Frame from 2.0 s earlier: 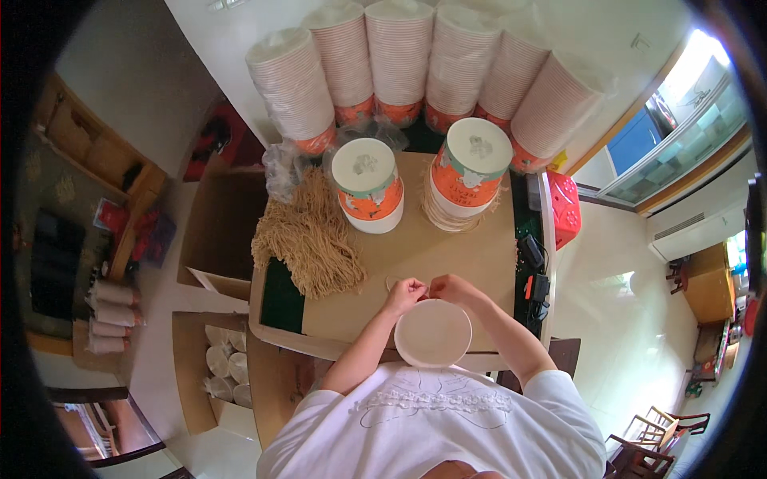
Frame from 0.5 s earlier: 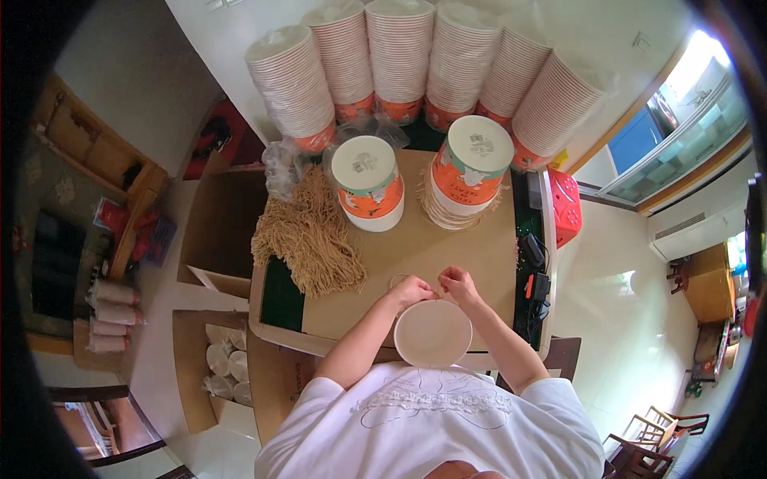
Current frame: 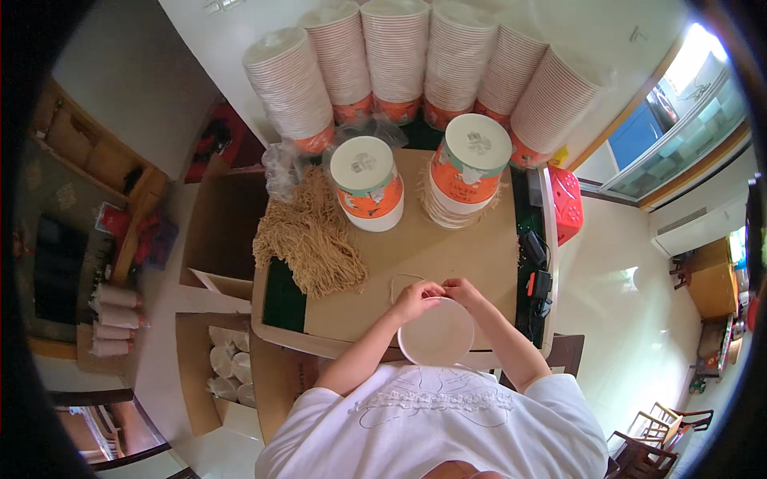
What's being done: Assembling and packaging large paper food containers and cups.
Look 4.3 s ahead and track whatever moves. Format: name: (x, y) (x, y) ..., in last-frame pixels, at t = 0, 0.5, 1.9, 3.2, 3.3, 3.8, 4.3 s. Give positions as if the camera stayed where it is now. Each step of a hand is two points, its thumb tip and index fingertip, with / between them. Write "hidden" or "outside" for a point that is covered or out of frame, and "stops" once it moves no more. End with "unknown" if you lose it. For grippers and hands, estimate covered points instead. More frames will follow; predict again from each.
white paper bucket: (436, 332) (441, 315) (445, 298) stops
tan twine handle string: (401, 279) (469, 283) (413, 289) (411, 291) (411, 291) (410, 290) (403, 298)
left hand: (440, 300)/(441, 297) (420, 320)/(405, 293) (401, 290)/(404, 285) (402, 299)/(405, 291) (402, 298)/(405, 291) (401, 293)/(402, 291) (392, 288)/(396, 290)
right hand: (439, 291)/(440, 292) (473, 272)/(470, 274) (421, 291)/(424, 291) (415, 296)/(417, 293) (414, 295)/(416, 293) (416, 297)/(417, 290) (390, 323)/(385, 312)

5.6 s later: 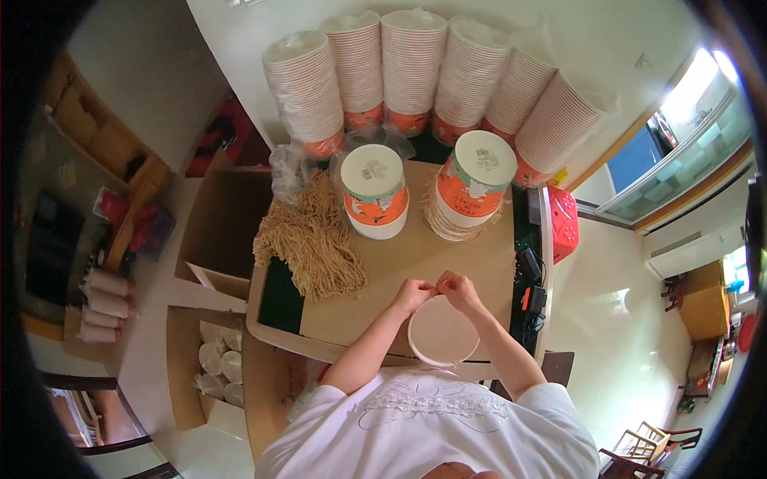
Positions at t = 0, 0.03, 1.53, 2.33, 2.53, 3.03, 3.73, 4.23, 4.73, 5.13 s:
white paper bucket: (443, 331) (443, 331) (442, 335) (440, 335) (438, 335) (425, 335) (432, 340) stops
tan twine handle string: (436, 293) (436, 293) (440, 298) (436, 297) (434, 297) (429, 301) stops
left hand: (436, 290)/(437, 291) (436, 291)/(436, 292) (435, 296)/(433, 296) (431, 290)/(428, 295) (427, 292)/(425, 292) (418, 296)/(422, 300) (408, 299)/(405, 300) (412, 304)/(421, 300) (425, 305)/(423, 304) (417, 298)/(422, 301)
right hand: (442, 284)/(442, 284) (443, 282)/(443, 283) (445, 287)/(446, 290) (445, 292)/(444, 292) (440, 293)/(440, 291) (440, 287)/(441, 287) (433, 291)/(433, 290) (432, 291)/(431, 290) (429, 296)/(430, 296) (429, 298)/(429, 296)

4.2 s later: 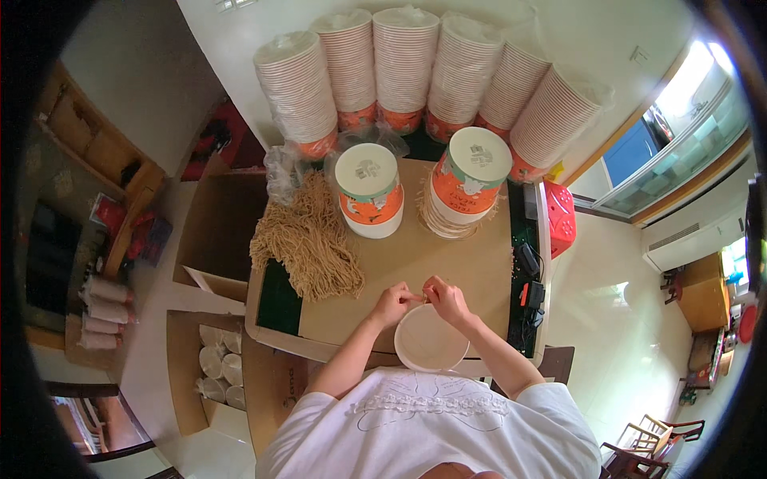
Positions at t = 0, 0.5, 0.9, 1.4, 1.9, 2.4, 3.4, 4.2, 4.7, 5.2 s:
right hand: (430, 289)/(429, 288) (428, 294)/(428, 294) (427, 296)/(428, 294) (432, 303)/(427, 298) (426, 298)/(425, 296) (424, 298)/(426, 297) (426, 297)/(427, 296) (416, 303)/(419, 299) (420, 299)/(420, 297) (420, 298)/(422, 297)

